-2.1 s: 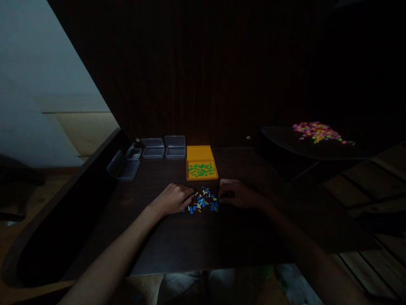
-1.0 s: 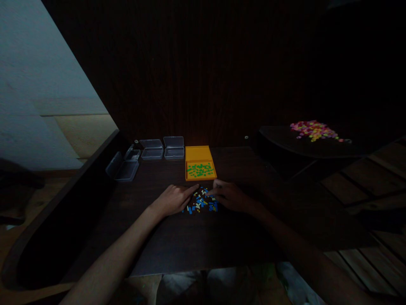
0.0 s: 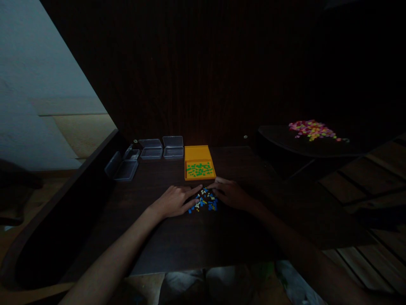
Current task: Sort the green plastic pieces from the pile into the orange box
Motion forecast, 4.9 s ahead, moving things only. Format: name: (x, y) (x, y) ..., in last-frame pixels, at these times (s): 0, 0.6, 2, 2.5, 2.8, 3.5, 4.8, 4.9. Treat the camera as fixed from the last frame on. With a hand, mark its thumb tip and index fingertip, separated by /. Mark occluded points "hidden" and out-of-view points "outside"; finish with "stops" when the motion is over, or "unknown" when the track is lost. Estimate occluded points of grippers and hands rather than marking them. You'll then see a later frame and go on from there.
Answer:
orange box with green pieces: (199, 164) (199, 164) (199, 164) (200, 165) (199, 164) (199, 156) (198, 150) (197, 150)
left hand: (197, 201)/(202, 186) (198, 206)/(202, 188) (186, 183)/(188, 179) (187, 179)/(189, 179) (187, 179)/(188, 179) (188, 173)/(189, 172) (187, 165)/(187, 164) (187, 165)/(188, 163)
right hand: (214, 191)/(206, 190) (212, 196)/(208, 194) (217, 172)/(216, 172) (211, 156)/(211, 154) (208, 156)/(208, 153) (208, 149)/(209, 148) stops

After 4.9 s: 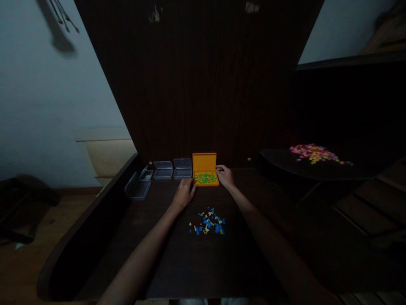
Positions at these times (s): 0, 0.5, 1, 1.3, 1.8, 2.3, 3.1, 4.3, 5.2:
clear hinged plastic box: (183, 169) (183, 168) (183, 169) (182, 170) (203, 187) (207, 188) (206, 191) (199, 185) (203, 189)
left hand: (195, 185)/(196, 184) (186, 184)/(188, 175) (179, 183)/(185, 180) (179, 186)/(185, 181) (199, 200)/(204, 199) (202, 202)/(206, 201) (203, 203)/(202, 199) (197, 200)/(188, 176) (203, 204)/(200, 186)
right hand: (217, 171)/(215, 168) (221, 179)/(221, 175) (219, 195)/(217, 192) (218, 195)/(216, 194) (215, 206)/(212, 205) (214, 204)/(216, 208) (217, 202)/(215, 204) (222, 212)/(218, 213) (223, 206)/(220, 209)

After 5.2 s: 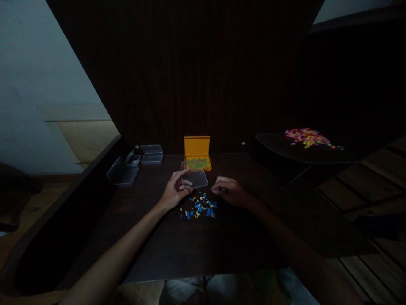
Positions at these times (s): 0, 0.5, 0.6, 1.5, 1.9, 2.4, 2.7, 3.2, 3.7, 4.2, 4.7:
clear hinged plastic box: (194, 175) (207, 185) (207, 185) (193, 175) (193, 175) (192, 175) (193, 176) (192, 175) (200, 178) (204, 181) (198, 178)
left hand: (194, 190)/(191, 171) (206, 201)/(205, 181) (206, 202)/(204, 181) (192, 190)/(190, 173) (192, 189)/(189, 172) (191, 189)/(188, 171) (191, 189)/(188, 172) (191, 188)/(187, 171) (199, 195)/(195, 174) (203, 198)/(199, 176) (196, 193)/(193, 173)
right hand: (214, 191)/(212, 194) (210, 189)/(208, 190) (211, 188)/(208, 188) (212, 201)/(207, 201) (213, 195)/(209, 197) (214, 194)/(209, 193) (214, 193)/(211, 194) (214, 194)/(213, 195) (214, 183)/(215, 185) (214, 186)/(212, 187) (220, 182)/(219, 184)

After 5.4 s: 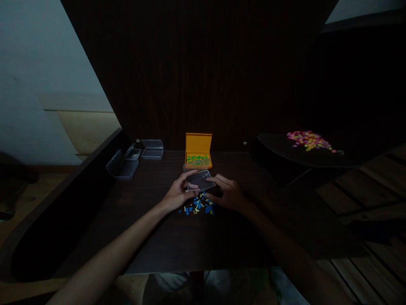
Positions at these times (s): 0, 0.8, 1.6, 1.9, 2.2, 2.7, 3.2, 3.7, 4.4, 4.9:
clear hinged plastic box: (199, 179) (194, 175) (193, 173) (190, 174) (190, 173) (186, 168) (186, 168) (185, 170) (189, 173) (189, 175)
left hand: (200, 193)/(198, 173) (194, 189)/(192, 170) (194, 189)/(191, 167) (196, 190)/(192, 168) (194, 189)/(192, 169) (188, 181)/(183, 163) (188, 181)/(184, 163) (189, 182)/(184, 163) (192, 187)/(189, 167) (193, 188)/(191, 169)
right hand: (206, 195)/(206, 182) (215, 187)/(217, 185) (211, 177)/(211, 180) (196, 179)/(195, 180) (195, 178)/(191, 177) (203, 191)/(199, 193) (198, 190)/(197, 191) (199, 178)/(199, 178) (197, 175)/(198, 179) (195, 182)/(194, 183)

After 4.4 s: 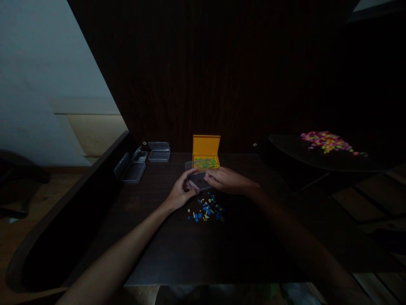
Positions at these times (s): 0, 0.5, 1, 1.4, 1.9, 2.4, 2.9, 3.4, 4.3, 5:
left hand: (201, 192)/(197, 171) (202, 193)/(200, 172) (202, 194)/(200, 173) (201, 192)/(200, 172) (199, 190)/(196, 170) (198, 190)/(196, 170) (198, 190)/(196, 170) (198, 191)/(198, 171) (204, 197)/(204, 176) (201, 194)/(201, 174)
right hand: (206, 179)/(207, 183) (204, 186)/(203, 188) (205, 187)/(200, 188) (206, 189)/(201, 190) (209, 199)/(207, 202) (207, 202)/(205, 203) (209, 204)/(207, 202) (209, 184)/(209, 185) (201, 189)/(202, 192) (199, 194)/(202, 194)

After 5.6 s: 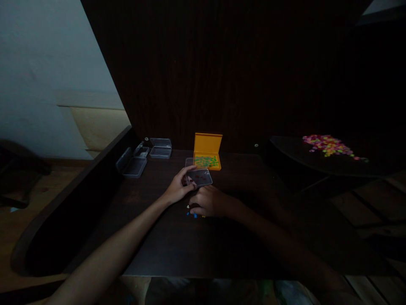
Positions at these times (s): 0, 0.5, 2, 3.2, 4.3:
right hand: (192, 213)/(192, 208) (194, 212)/(194, 209) (200, 181)/(198, 180) (200, 208)/(197, 207) (200, 206)/(200, 206)

